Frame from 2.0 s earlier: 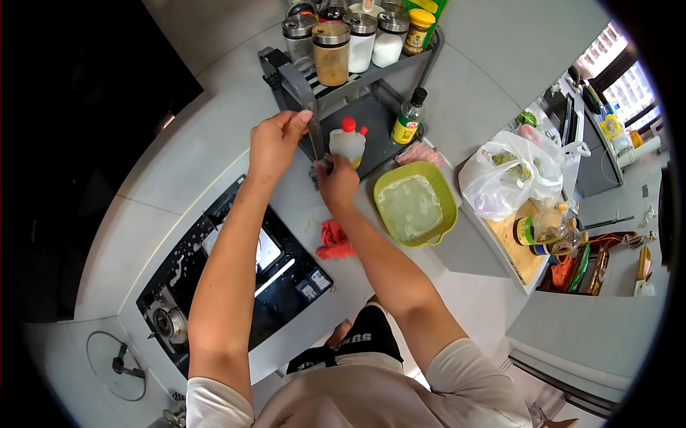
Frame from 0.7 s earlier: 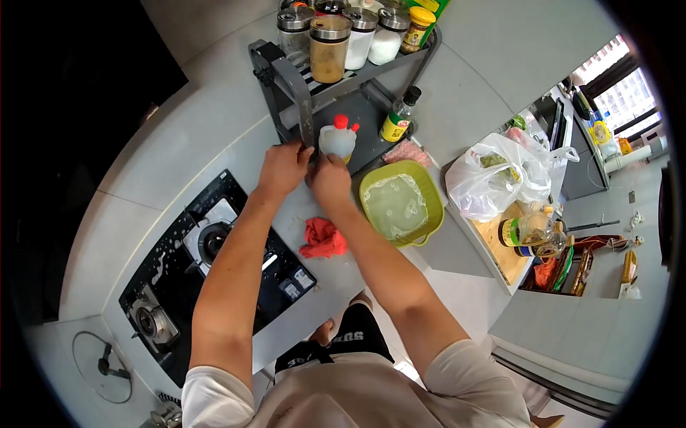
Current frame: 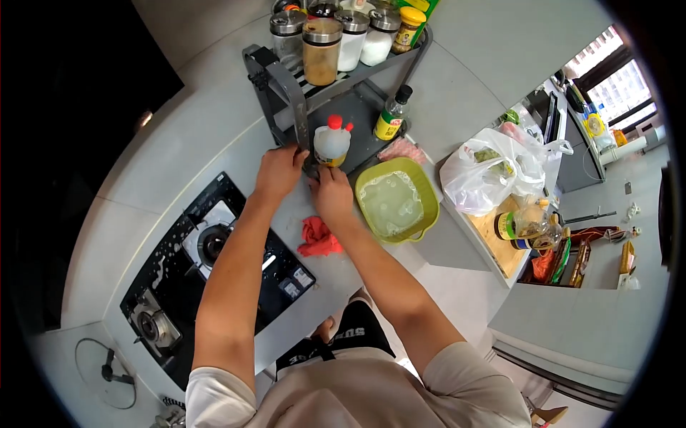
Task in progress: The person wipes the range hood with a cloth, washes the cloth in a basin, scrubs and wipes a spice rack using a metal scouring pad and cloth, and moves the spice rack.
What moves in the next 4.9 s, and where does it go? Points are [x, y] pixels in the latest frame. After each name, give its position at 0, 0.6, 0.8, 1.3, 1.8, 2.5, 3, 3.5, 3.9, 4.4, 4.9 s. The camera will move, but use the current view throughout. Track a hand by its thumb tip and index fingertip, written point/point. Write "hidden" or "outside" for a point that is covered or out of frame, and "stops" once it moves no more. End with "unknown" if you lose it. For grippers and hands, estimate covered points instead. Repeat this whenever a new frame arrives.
metal scouring pad: [311, 170] [309, 208] [308, 209] [305, 210] stops
white plastic jug with red cap: [331, 143] [331, 143] [331, 143] [336, 140] [450, 170] [525, 256] stops
black-capped bottle with yellow-green label: [391, 116] [391, 116] [391, 116] [391, 116] [391, 116] [391, 116] [391, 116] [391, 116] [388, 121] [441, 119] [599, 203]
left hand: [306, 154]/[297, 157] [302, 205]/[301, 192] [319, 189]/[315, 169] [323, 189]/[314, 164] [414, 202]/[423, 171] [509, 279]/[521, 259] [508, 266]/[517, 243] [424, 210]/[421, 176] [380, 150]/[374, 124] [421, 151]/[413, 123] [576, 221]/[579, 195]
right hand: [313, 183]/[320, 171] [347, 205]/[354, 188] [356, 157]/[363, 139] [343, 127]/[347, 115] [491, 176]/[500, 161] [550, 268]/[558, 262] [555, 265]/[569, 257] [479, 204]/[482, 189] [402, 96]/[407, 77] [487, 108]/[496, 95] [631, 223]/[639, 219]

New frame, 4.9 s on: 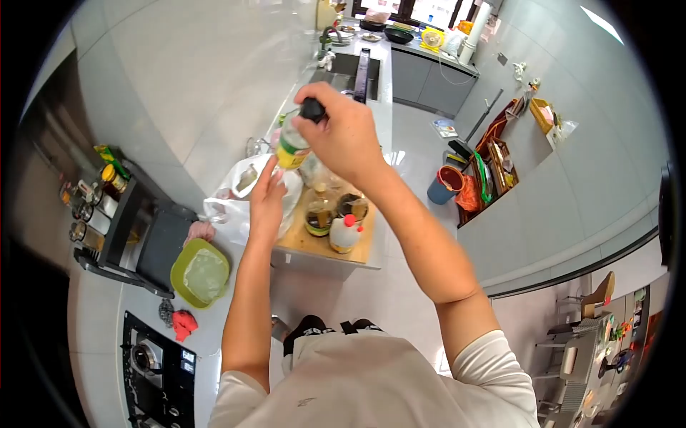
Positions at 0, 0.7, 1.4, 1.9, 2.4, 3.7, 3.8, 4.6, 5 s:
black-capped bottle with yellow-green label: [296, 140] [392, 153] [365, 164] [370, 165] stops
gray two-tier spice rack: [131, 233] [131, 233] [131, 233] [131, 233] [131, 233] [133, 235] [135, 235] [131, 251] [129, 250]
left hand: [282, 187]/[276, 159] [380, 119]/[378, 133] [399, 178]/[379, 169] [376, 235]/[356, 205] [221, 324]/[208, 315] [155, 286]/[144, 290] [154, 287]/[144, 290] [148, 307]/[141, 308] [179, 308]/[175, 303]
right hand: [299, 120]/[304, 100] [408, 134]/[411, 124] [387, 151]/[377, 136] [386, 155]/[383, 138] [254, 296]/[243, 295] [169, 227]/[165, 214] [177, 220]/[174, 206] [175, 240]/[175, 232] [200, 246]/[190, 234]

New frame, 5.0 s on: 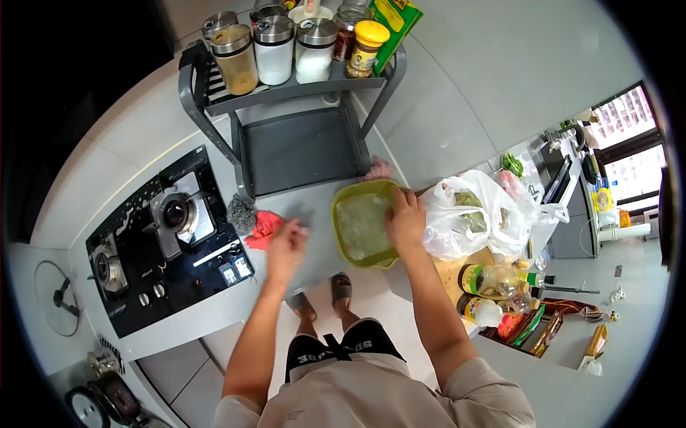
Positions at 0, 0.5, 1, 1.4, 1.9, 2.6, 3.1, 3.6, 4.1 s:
metal scouring pad: [242, 214] [242, 214] [242, 214] [242, 214] [242, 214] [274, 203] [252, 195] [248, 176] [249, 174]
green plastic basin: [368, 224] [347, 234] [214, 290] [182, 292] [182, 289] [177, 291] stops
left hand: [301, 236]/[299, 223] [310, 255]/[305, 245] [183, 319]/[181, 310] [162, 317]/[160, 312] [160, 316]/[150, 310] [231, 217]/[229, 201] [238, 203]/[246, 192] [253, 206]/[250, 198] [251, 206]/[248, 197]
right hand: [395, 208]/[398, 186] [393, 222]/[387, 199] [241, 277]/[226, 253] [196, 278]/[183, 261] [198, 279]/[192, 265] [279, 213]/[280, 202] [243, 200]/[247, 187] [238, 177]/[253, 174] [237, 178]/[253, 171]

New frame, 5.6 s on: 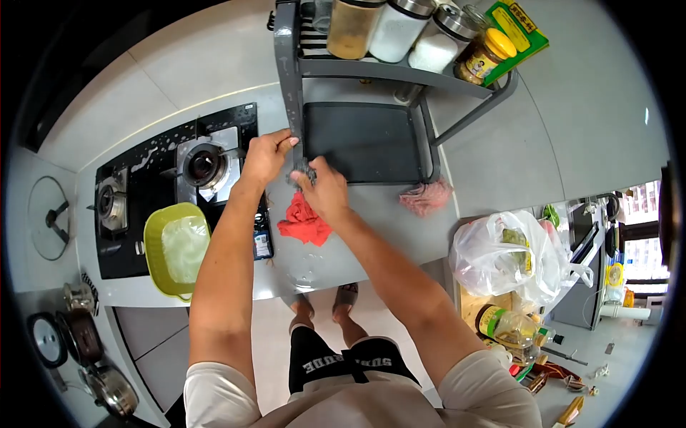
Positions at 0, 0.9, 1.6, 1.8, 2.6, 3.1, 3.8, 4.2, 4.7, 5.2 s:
metal scouring pad: [305, 175] [332, 146] [322, 111] [327, 141] [308, 115] [332, 132] [360, 153] [404, 150] [403, 117] [362, 127]
left hand: [295, 139]/[292, 135] [296, 158]/[292, 145] [295, 158]/[291, 144] [296, 157]/[292, 143] [295, 158]/[303, 173] [295, 159]/[307, 179] [297, 161]/[308, 177] [357, 177]/[355, 160] [364, 179]/[354, 162] [339, 173]/[337, 147]
right hand: [294, 177]/[311, 167] [329, 164]/[330, 160] [322, 124]/[318, 111] [326, 154]/[318, 142] [301, 120]/[302, 112] [299, 105]/[299, 100] [354, 166]/[351, 159] [395, 166]/[399, 154] [390, 132]/[395, 121] [370, 138]/[368, 122]

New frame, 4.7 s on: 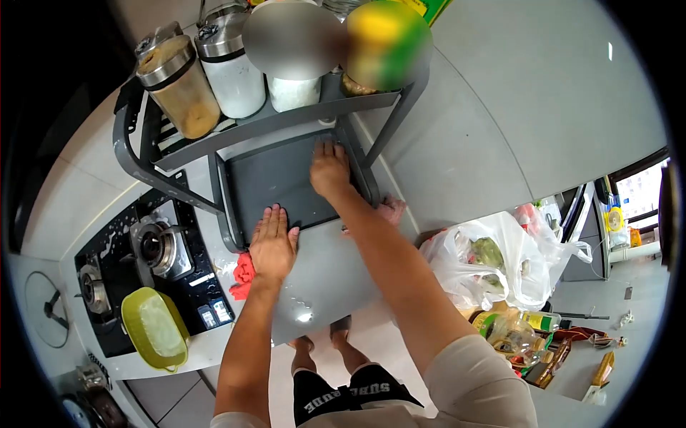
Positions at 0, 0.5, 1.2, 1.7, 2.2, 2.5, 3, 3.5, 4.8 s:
metal scouring pad: [326, 144] [285, 169] [267, 202] [253, 228] [277, 218] [291, 212] [336, 180] [298, 193] [388, 207]
left hand: [296, 228]/[281, 211] [261, 235]/[246, 211] [231, 224]/[215, 214] [225, 224]/[220, 210] [225, 225]/[217, 212] [226, 227]/[217, 214] [226, 227]/[217, 214] [228, 227]/[218, 214] [232, 242]/[209, 233]
right hand: [317, 165]/[320, 150] [297, 177]/[292, 160] [250, 191]/[244, 185] [265, 240]/[257, 239] [297, 224]/[291, 224] [289, 224]/[285, 219] [326, 193]/[331, 180] [303, 212]/[292, 199] [390, 211]/[396, 196]

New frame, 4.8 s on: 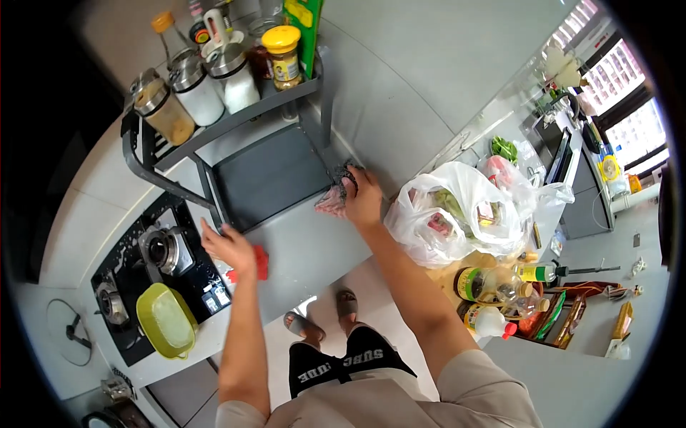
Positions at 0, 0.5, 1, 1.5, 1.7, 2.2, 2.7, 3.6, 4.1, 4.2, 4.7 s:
metal scouring pad: [343, 177] [336, 155] [350, 190] [341, 175] [338, 175] [344, 178] [330, 131] [290, 129] [278, 115] [289, 103] [273, 112]
left hand: [219, 226]/[200, 220] [331, 134]/[317, 142] [332, 135]/[317, 143] [331, 137]/[320, 137] [332, 137]/[318, 141] [317, 143]/[315, 142] [281, 118]/[290, 98] [232, 174]/[224, 163] [136, 165]/[152, 163] [136, 168]/[154, 165] [134, 171]/[155, 165]
right hand: [345, 180]/[349, 166] [334, 161]/[340, 151] [351, 196]/[359, 187] [339, 173]/[348, 166] [339, 171]/[348, 166] [344, 173]/[352, 168] [330, 127]/[341, 117] [289, 124]/[305, 109] [289, 100]/[298, 96] [304, 87]/[312, 87] [285, 92]/[294, 92]

